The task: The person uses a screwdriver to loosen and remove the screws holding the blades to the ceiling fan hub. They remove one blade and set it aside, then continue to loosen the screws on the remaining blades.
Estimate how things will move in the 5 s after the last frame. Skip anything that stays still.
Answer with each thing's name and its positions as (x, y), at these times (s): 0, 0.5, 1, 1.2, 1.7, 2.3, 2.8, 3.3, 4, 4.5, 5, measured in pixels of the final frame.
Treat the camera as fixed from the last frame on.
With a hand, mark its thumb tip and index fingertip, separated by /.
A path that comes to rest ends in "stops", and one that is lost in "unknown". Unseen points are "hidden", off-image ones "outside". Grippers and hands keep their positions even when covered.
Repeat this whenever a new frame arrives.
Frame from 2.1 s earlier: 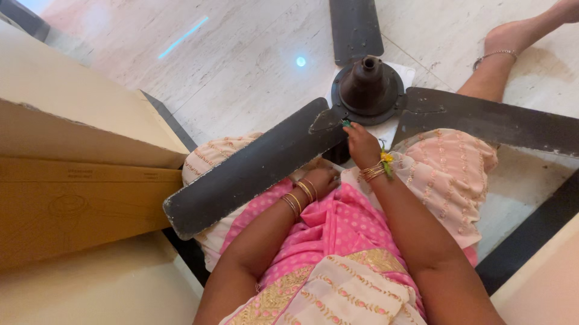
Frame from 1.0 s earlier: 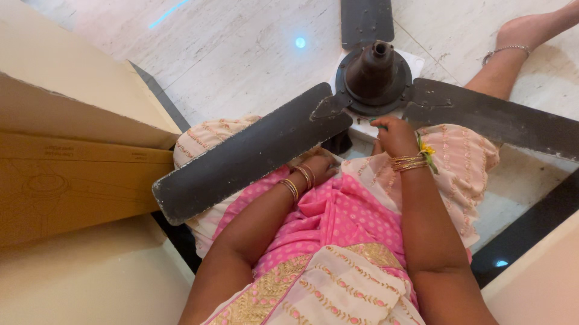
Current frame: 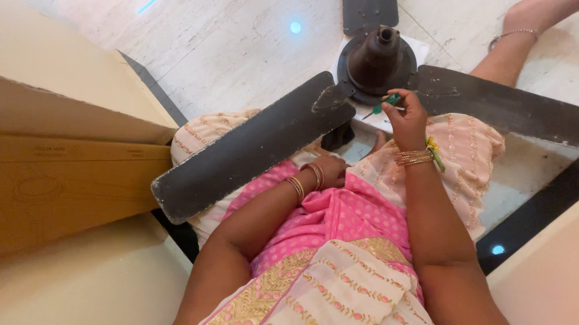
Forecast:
green-handled screwdriver: (382, 106) (370, 74) (366, 64) (365, 66) (364, 64) (358, 62) (361, 64) (357, 66) (365, 67) hidden hidden
left hand: (345, 181)/(345, 174) (355, 158)/(358, 149) (356, 140)/(354, 136) (355, 141)/(355, 135) (356, 139)/(355, 135) (356, 139)/(355, 135) (356, 140)/(357, 134) (355, 142)/(353, 139) stops
right hand: (384, 105)/(390, 95) (374, 72)/(383, 61) (374, 62)/(377, 47) (372, 63)/(373, 48) (374, 61)/(368, 52) (357, 54)/(361, 47) (363, 61)/(367, 48) (358, 63)/(367, 54) (363, 56)/(382, 58) (358, 57)/(369, 61) (358, 63)/(360, 63)

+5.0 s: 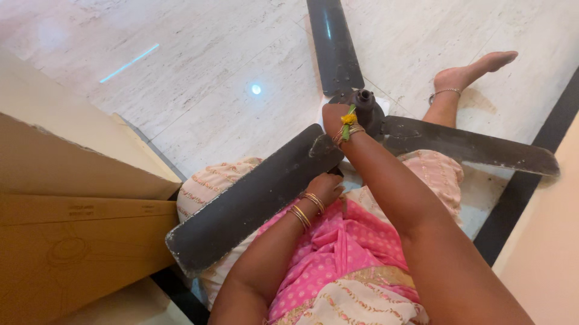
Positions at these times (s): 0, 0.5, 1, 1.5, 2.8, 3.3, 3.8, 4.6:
right hand: (333, 118)/(334, 118) (331, 124)/(338, 115) (336, 114)/(337, 114) (326, 121)/(327, 119) (340, 131)/(343, 125) (340, 127)/(350, 128) (337, 131)/(340, 124) (331, 108)/(334, 108)

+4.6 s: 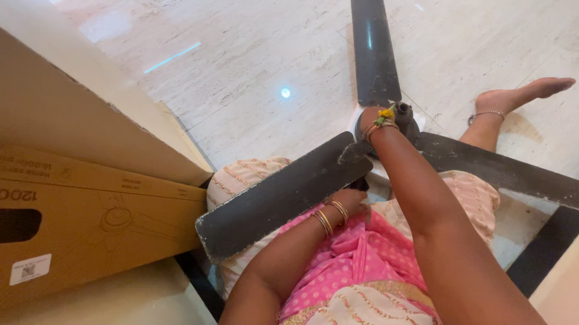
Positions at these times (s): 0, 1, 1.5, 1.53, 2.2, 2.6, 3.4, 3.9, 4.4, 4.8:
right hand: (367, 119)/(370, 120) (361, 137)/(361, 128) (368, 132)/(369, 127) (367, 131)/(369, 126) (370, 138)/(371, 140) (372, 125)/(373, 127) (375, 134)/(383, 135) (377, 137)/(388, 144) (373, 137)/(388, 136) (370, 127)/(372, 127)

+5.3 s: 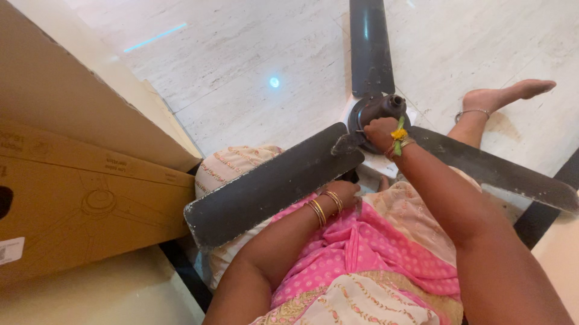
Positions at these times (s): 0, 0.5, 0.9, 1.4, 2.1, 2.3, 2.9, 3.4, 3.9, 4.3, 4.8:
green-handled screwdriver: (364, 132) (364, 129) (360, 129) (363, 143) (369, 167) (359, 178) (370, 174) (335, 138) (348, 126) stops
left hand: (357, 200)/(355, 193) (357, 199)/(355, 192) (359, 198)/(354, 194) (357, 201)/(353, 194) (361, 185)/(361, 180) (351, 187)/(358, 166) (359, 179)/(366, 165) (346, 142)/(341, 136) (355, 132)/(353, 125) stops
right hand: (369, 136)/(372, 136) (367, 129)/(374, 124) (358, 118)/(361, 114) (342, 142)/(350, 142) (370, 176)/(372, 163) (357, 184)/(359, 171) (362, 179)/(371, 155) (391, 170)/(421, 153) (390, 164)/(400, 153) (392, 165)/(398, 154) (389, 164)/(392, 155)

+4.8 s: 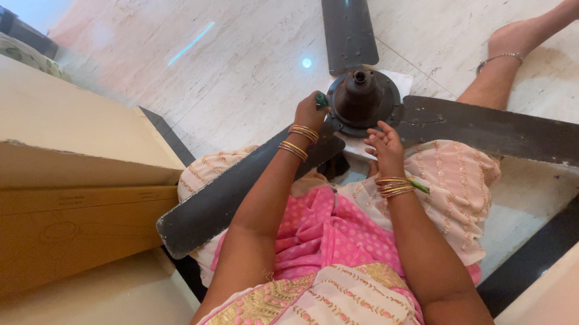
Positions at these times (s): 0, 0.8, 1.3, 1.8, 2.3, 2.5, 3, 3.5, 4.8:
green-handled screwdriver: (321, 101) (329, 98) (333, 101) (338, 102) (342, 101) (338, 104) (340, 106) (343, 108) (344, 110)
left hand: (329, 107)/(324, 99) (337, 106)/(329, 96) (343, 105)/(329, 101) (336, 102)/(330, 99) (333, 111)/(338, 97) (332, 109)/(335, 98) (336, 112)/(335, 104) stops
right hand: (372, 136)/(379, 123) (368, 136)/(371, 125) (354, 125)/(357, 112) (330, 109)/(336, 97) (342, 104)/(342, 94) (334, 112)/(337, 98) stops

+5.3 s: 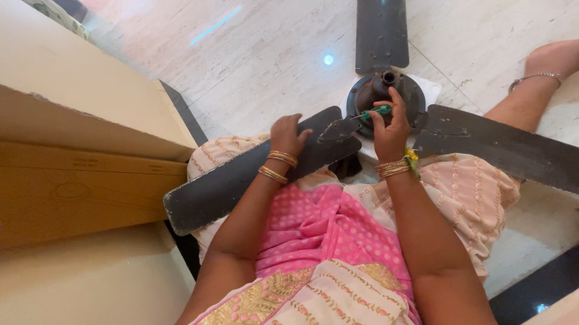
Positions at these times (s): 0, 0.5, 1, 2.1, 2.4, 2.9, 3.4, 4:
green-handled screwdriver: (372, 113) (367, 109) (363, 110) (363, 106) (361, 108) (366, 109) (369, 109) (366, 113)
left hand: (311, 130)/(301, 115) (286, 138)/(270, 140) stops
right hand: (372, 112)/(391, 89) (369, 108)/(378, 94) (362, 109)/(376, 90) (363, 109)/(372, 91) (359, 110)/(366, 95) (362, 110)/(370, 101) (365, 109)/(375, 102) (365, 110)/(375, 98)

